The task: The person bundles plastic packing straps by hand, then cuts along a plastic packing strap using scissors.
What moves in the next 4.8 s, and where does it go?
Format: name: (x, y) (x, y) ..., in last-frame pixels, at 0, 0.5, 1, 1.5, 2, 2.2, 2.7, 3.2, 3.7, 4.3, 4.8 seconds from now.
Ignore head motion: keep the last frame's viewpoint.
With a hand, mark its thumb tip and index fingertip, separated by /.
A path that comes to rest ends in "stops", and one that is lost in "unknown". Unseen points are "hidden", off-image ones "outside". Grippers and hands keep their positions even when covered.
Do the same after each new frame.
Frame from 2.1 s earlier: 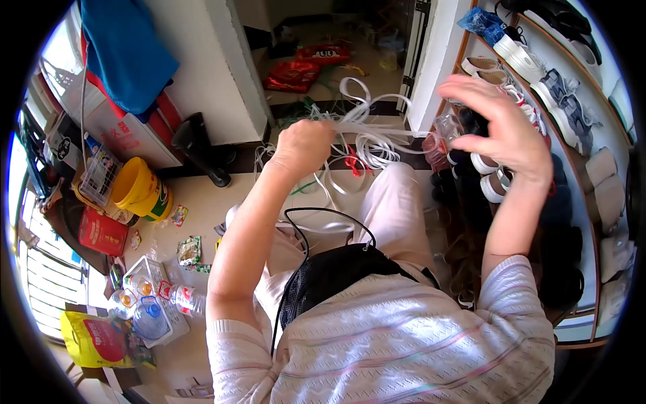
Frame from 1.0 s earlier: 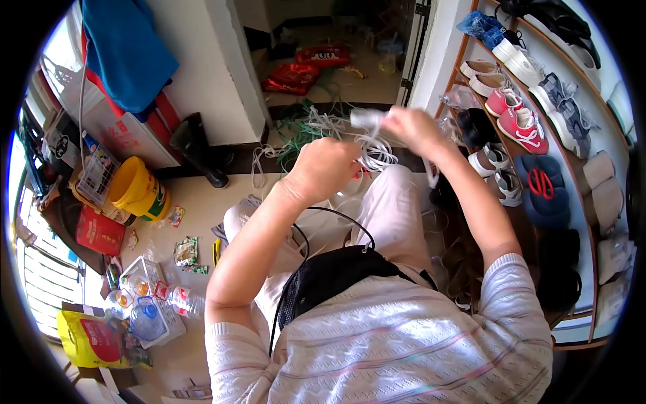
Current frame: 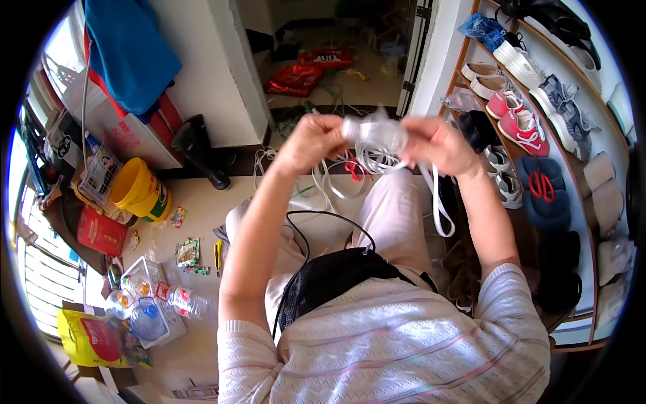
white plastic packing strap bundle: (394, 138) (385, 172) (383, 171) (422, 108) (361, 191) (385, 142) (385, 119) (406, 111) (390, 173) (394, 119) (404, 91)
left hand: (354, 129)/(358, 137) (368, 160)/(372, 154) (367, 158)/(364, 162) (369, 190)/(379, 184) (372, 144)/(356, 137) (353, 115)/(358, 132) (392, 177)/(390, 170) (377, 169)/(377, 162) (375, 167)/(380, 162) (383, 189)/(383, 182) (378, 162)/(380, 140)
right hand: (403, 144)/(394, 148) (379, 177)/(379, 178) (393, 184)/(389, 176) (420, 126)/(415, 138) (387, 182)/(386, 181) (402, 155)/(394, 145) (409, 132)/(409, 135) (416, 126)/(417, 133) (412, 188)/(398, 181) (405, 133)/(409, 134) (413, 120)/(409, 128)

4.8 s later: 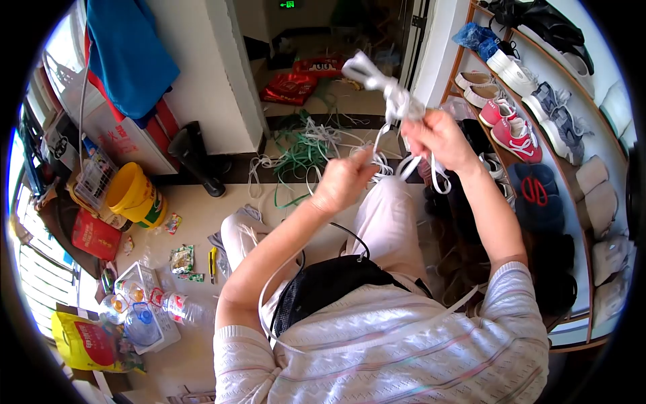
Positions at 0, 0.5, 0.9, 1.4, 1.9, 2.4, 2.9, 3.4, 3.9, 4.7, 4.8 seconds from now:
white plastic packing strap bundle: (399, 101) (379, 188) (383, 135) (378, 183) (373, 200) (365, 203) (383, 111) (360, 226) (366, 135) (375, 98) (372, 103)
left hand: (373, 171)/(374, 149) (366, 176)/(369, 169) (383, 186)/(380, 182) (376, 173)/(371, 172) (368, 175)/(369, 188) (370, 179)/(369, 174) (377, 192)/(385, 163) (362, 182)/(366, 181) (371, 211)/(388, 188) (366, 168)/(375, 172) (379, 185)/(380, 176)
right hand: (407, 130)/(403, 138) (395, 199)/(395, 195) (392, 150)/(400, 158) (381, 196)/(383, 191) (406, 208)/(407, 214) (399, 196)/(400, 194) (404, 149)/(409, 167) (392, 209)/(390, 207) (389, 150)/(392, 152) (389, 133)/(389, 129) (387, 130)/(389, 124)

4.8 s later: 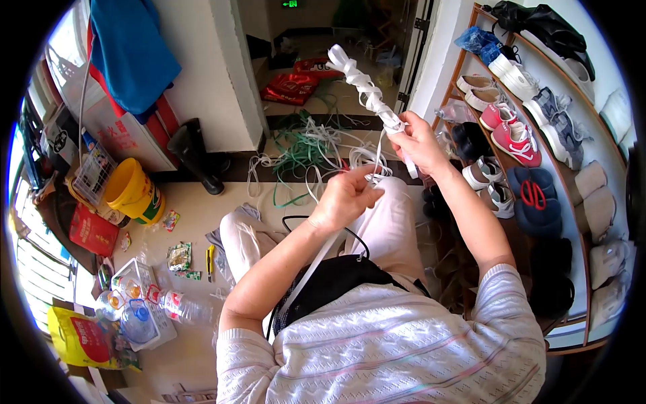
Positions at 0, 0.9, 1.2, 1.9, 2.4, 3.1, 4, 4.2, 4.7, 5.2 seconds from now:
white plastic packing strap bundle: (376, 103) (347, 165) (358, 244) (368, 133) (355, 137) (357, 130) (348, 133) (353, 132) (351, 133) (346, 135)
left hand: (380, 185)/(382, 176) (361, 188)/(370, 174) (352, 196)/(362, 200) (369, 202)/(373, 189) (364, 165)/(371, 168) (348, 172)/(360, 185) (332, 171)/(338, 179) (332, 176)/(337, 186) (336, 179)/(339, 190) (330, 167)/(338, 180)
right hand: (389, 131)/(391, 125) (382, 181)/(382, 170) (397, 232)/(383, 231) (373, 162)/(373, 160) (363, 171)/(365, 168) (364, 165)/(366, 161) (357, 171)/(359, 165) stops

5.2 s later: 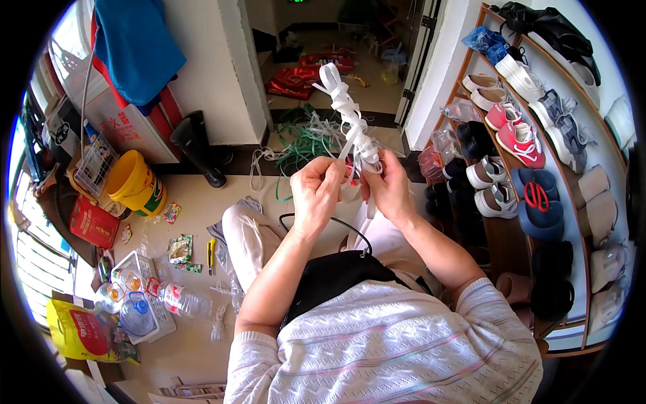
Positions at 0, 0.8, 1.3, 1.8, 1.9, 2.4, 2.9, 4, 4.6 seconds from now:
white plastic packing strap bundle: (354, 129) (349, 132) (347, 131) (333, 139) (334, 139) (347, 127) (367, 132) (373, 130) (381, 130)
left hand: (338, 161)/(345, 175) (343, 166)/(348, 180) (349, 164)/(354, 179) (337, 165)/(337, 182) (338, 161)/(340, 174) (352, 168)/(355, 157) (328, 157)/(336, 160) (348, 168)/(359, 173) (335, 169)/(357, 172)
right hand: (364, 169)/(366, 161) (364, 166)/(366, 161) (363, 168)/(369, 159) (361, 176)/(365, 164) (361, 178)/(365, 164) (365, 168)/(366, 160) (375, 165)/(373, 168) (377, 166)/(373, 156) (385, 166)/(379, 162)

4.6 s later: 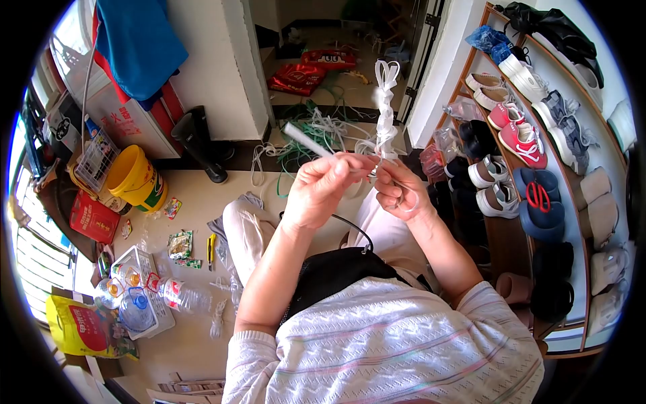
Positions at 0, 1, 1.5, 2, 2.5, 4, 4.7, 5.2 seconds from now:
white plastic packing strap bundle: (385, 126) (357, 136) (351, 141) (352, 138) (337, 148) (326, 160) (322, 162) (329, 157)
left hand: (338, 164)/(360, 168) (325, 158)/(333, 155) (322, 155)/(329, 155) (326, 151)/(331, 150) (323, 164)/(331, 159) (317, 176)/(322, 170) (325, 178)/(326, 163) (365, 180)/(334, 132)
right hand: (388, 162)/(382, 158) (375, 182)/(364, 161) (373, 186)/(362, 165) (374, 185)/(363, 165) (377, 185)/(367, 167) (369, 193)/(357, 172) (368, 193)/(356, 173) (369, 191)/(361, 166)

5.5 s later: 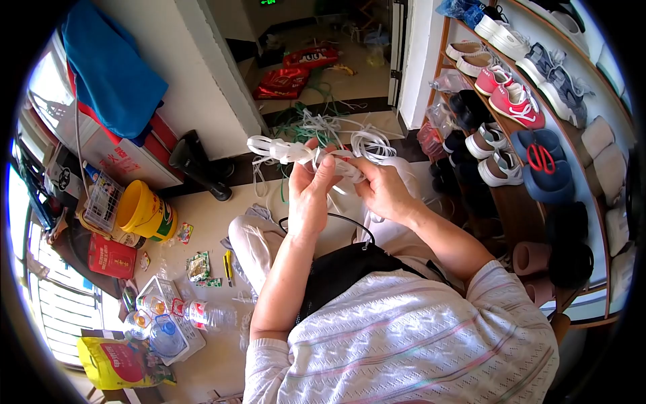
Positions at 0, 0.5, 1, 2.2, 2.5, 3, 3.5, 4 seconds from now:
white plastic packing strap bundle: (308, 159) (310, 159) (314, 147) (252, 173) (187, 256) (243, 296) (243, 296) hidden
loose white plastic packing strap: (323, 186) (323, 186) (323, 186) (323, 186) (323, 186) (323, 186) (323, 186) (316, 175)
left hand: (326, 157)/(318, 140) (332, 160)/(323, 146) (338, 164)/(328, 159) (264, 185)/(251, 162) (199, 259)/(190, 250) (231, 294)/(218, 291) (250, 149)/(247, 142) (257, 152)/(256, 149)
right hand: (353, 180)/(347, 167) (351, 184)/(346, 179) (340, 205)/(341, 194) (378, 166)/(379, 162) (386, 188)/(383, 184) (386, 168)/(387, 167) (387, 163)/(389, 160) (326, 194)/(326, 194)

